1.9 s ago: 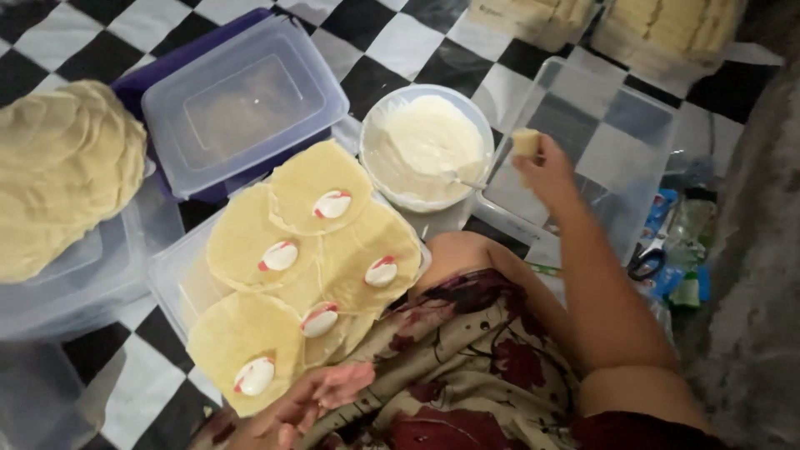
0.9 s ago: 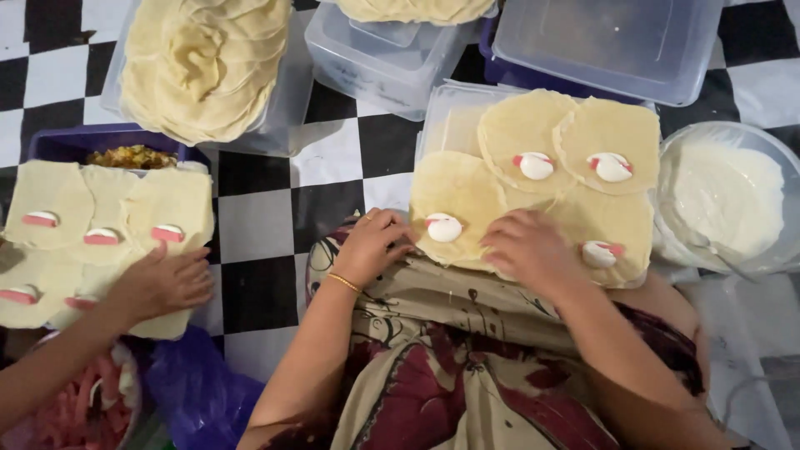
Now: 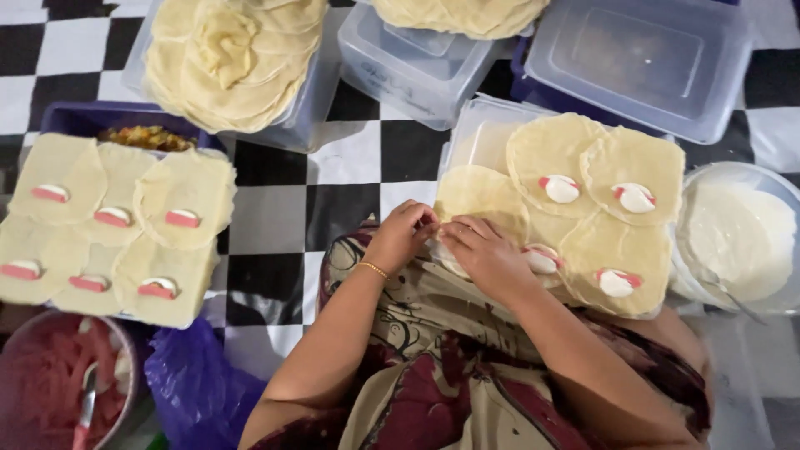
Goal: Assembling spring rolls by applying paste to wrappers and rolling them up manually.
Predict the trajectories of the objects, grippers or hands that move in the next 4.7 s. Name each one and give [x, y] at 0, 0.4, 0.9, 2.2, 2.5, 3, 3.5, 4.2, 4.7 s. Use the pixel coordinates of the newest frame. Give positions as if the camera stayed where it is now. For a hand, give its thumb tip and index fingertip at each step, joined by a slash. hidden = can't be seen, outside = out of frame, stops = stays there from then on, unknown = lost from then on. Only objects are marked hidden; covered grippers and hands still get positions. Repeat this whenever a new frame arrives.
spring roll wrapper with egg and sausage filling: [480, 210] [471, 205] [491, 221] [463, 197] stops
spring roll wrapper with egg and sausage filling: [631, 179] [631, 179] [631, 179] [641, 184] [641, 179] [632, 168] [659, 154] [666, 150] [666, 159]
left hand: [436, 228]/[433, 224] [418, 238]/[424, 220] [456, 250]/[464, 228] [588, 222]/[589, 213] [600, 206]/[595, 200] [593, 173]/[584, 172] [590, 173]/[579, 172] [580, 178]/[576, 179] [607, 193]/[619, 178]
right hand: [446, 244]/[438, 233] [447, 240]/[438, 224] [516, 265]/[513, 252] [653, 240]/[657, 234] [658, 220]/[665, 219] [629, 202]/[639, 187] [640, 189]/[633, 181] [640, 193]/[633, 183] [675, 216]/[688, 193]

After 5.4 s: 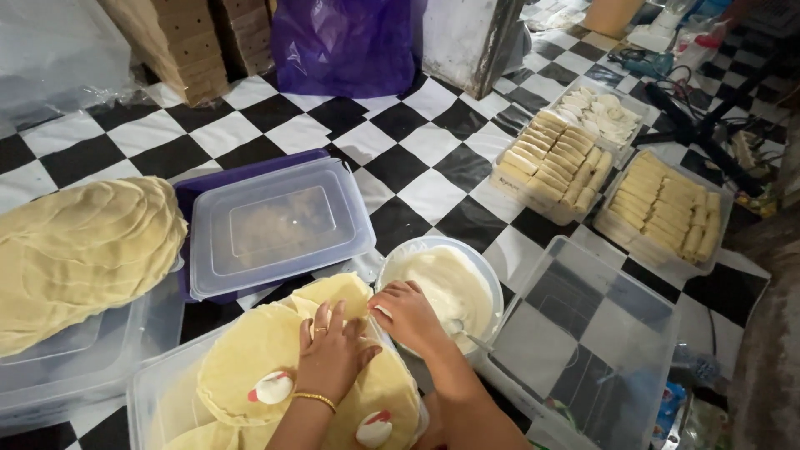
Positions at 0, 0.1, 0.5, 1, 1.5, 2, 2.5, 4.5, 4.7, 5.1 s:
left hand: [374, 346]/[353, 321] [358, 336]/[340, 310] [320, 331]/[309, 323] [335, 357]/[321, 338] outside outside outside outside outside [112, 407]/[127, 374]
right hand: [375, 310]/[374, 309] [366, 311]/[366, 309] [363, 331]/[356, 316] [366, 338]/[360, 316] [374, 329]/[369, 315] [389, 299]/[386, 294] [387, 264]/[388, 251] unknown

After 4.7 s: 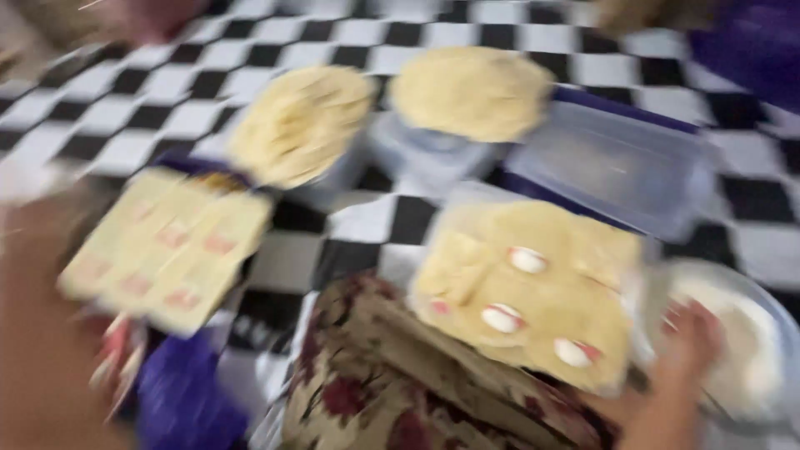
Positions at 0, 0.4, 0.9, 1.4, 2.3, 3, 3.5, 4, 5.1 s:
spring roll wrapper with egg and sausage filling: [605, 255] [605, 255] [605, 255] [624, 260] [623, 271] [632, 259] [641, 253] [636, 281] [650, 264]
left hand: [262, 154]/[303, 149] [442, 196]/[455, 187] [546, 283]/[546, 274] [626, 319]/[631, 298] [593, 282]/[597, 281] [616, 258]/[610, 249] [619, 253]/[620, 247] [606, 276]/[607, 271] [626, 262]/[632, 261]
right hand: [689, 309]/[695, 304] [719, 326]/[721, 320] [652, 304]/[652, 296] [646, 271]/[644, 264] [618, 305]/[626, 283] [642, 275]/[641, 266] [647, 270]/[655, 255] [650, 298]/[648, 286] [656, 283]/[653, 274]

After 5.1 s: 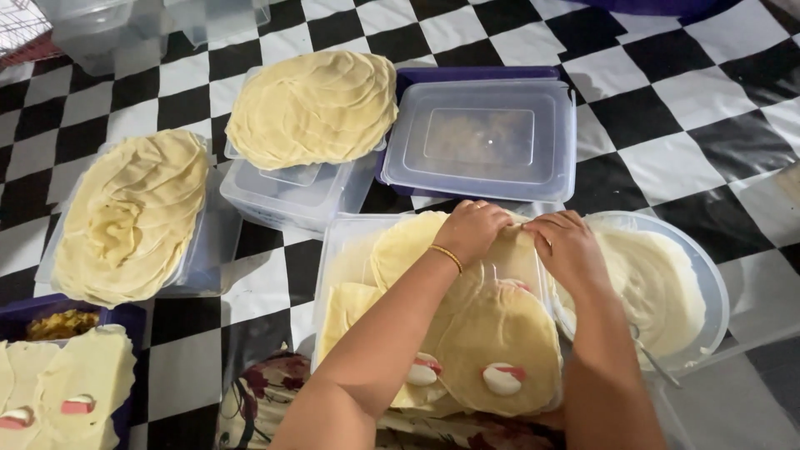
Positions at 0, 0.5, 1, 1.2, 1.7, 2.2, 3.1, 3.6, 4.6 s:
spring roll wrapper with egg and sausage filling: [518, 225] [506, 256] [462, 334] [481, 374] [749, 394] [677, 384] hidden hidden hidden
clear rectangular plastic lid: [480, 138] [480, 138] [480, 138] [480, 138] [480, 138] [480, 138] [470, 43] [309, 107] [307, 127]
left hand: [501, 228]/[507, 223] [495, 237]/[511, 226] [396, 276]/[480, 274] [396, 308]/[495, 321] [317, 376]/[356, 363] [202, 358]/[237, 341] [217, 336]/[253, 323] [224, 333]/[258, 324] [311, 324]/[305, 315]
right hand: [533, 237]/[527, 229] [511, 237]/[522, 221] [461, 372]/[486, 284] [493, 399]/[478, 349] [725, 382]/[741, 371] [718, 270]/[721, 258] [556, 128]/[562, 125] [396, 141]/[395, 138] [535, 313]/[535, 301]

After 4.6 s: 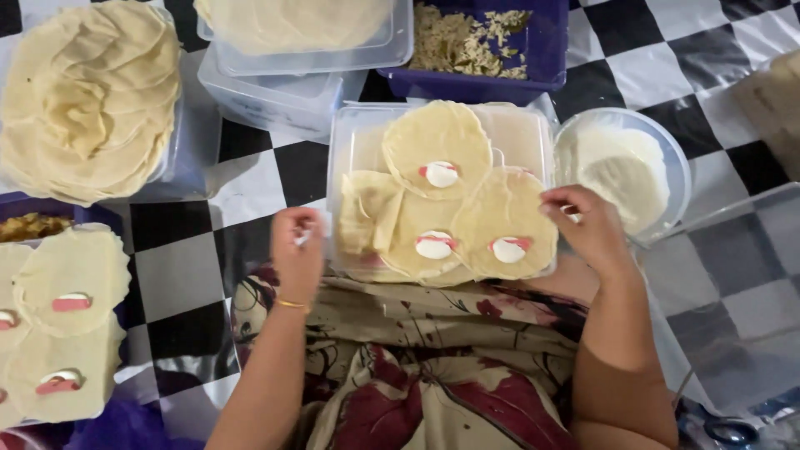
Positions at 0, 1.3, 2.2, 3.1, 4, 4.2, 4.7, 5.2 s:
spring roll wrapper with egg and sausage filling: [436, 150] [432, 136] [425, 129] [444, 130] [446, 135] [449, 131] stops
left hand: [326, 224]/[319, 215] [416, 163]/[407, 165] [392, 158]/[394, 162] [436, 189]/[433, 149] [435, 182]/[429, 157] [437, 180]/[431, 155] [431, 164]/[430, 154] [444, 181]/[433, 150]
right hand: [545, 212]/[546, 202] [466, 175]/[470, 171] [419, 166]/[413, 163] [470, 157]/[466, 153] [453, 133]/[463, 129] [462, 133]/[460, 131] [453, 175]/[452, 152] [457, 158]/[456, 135]

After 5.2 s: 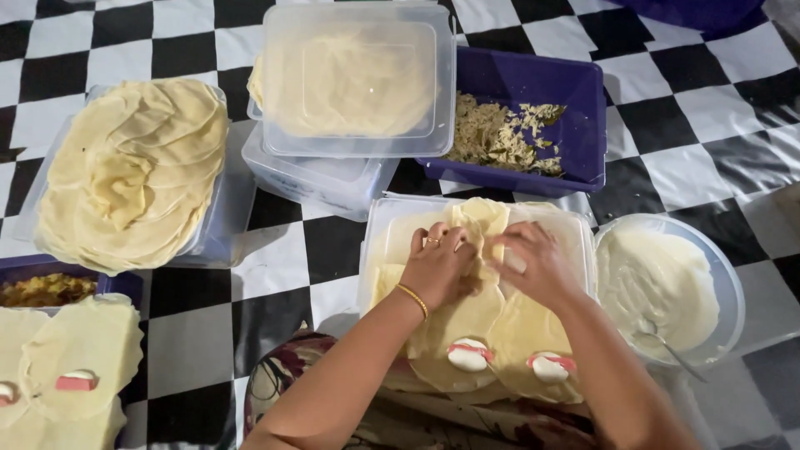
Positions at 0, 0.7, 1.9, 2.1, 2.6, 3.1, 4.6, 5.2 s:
spring roll wrapper with egg and sausage filling: [479, 233] [483, 223] [491, 204] [490, 192] [489, 271] [489, 356] [680, 359] [681, 346]
left hand: [478, 289]/[468, 254] [471, 234]/[463, 234] [474, 195]/[479, 189] [474, 201]/[475, 182] [444, 224]/[506, 244] [404, 309]/[491, 308] [353, 356]/[371, 342] [399, 367]/[409, 354]
right hand: [492, 265]/[492, 242] [491, 251]/[487, 241] [503, 203]/[499, 196] [502, 209]/[497, 180] [500, 254]/[502, 226] [470, 415]/[494, 326] [677, 378]/[684, 368] [686, 365]/[686, 350]

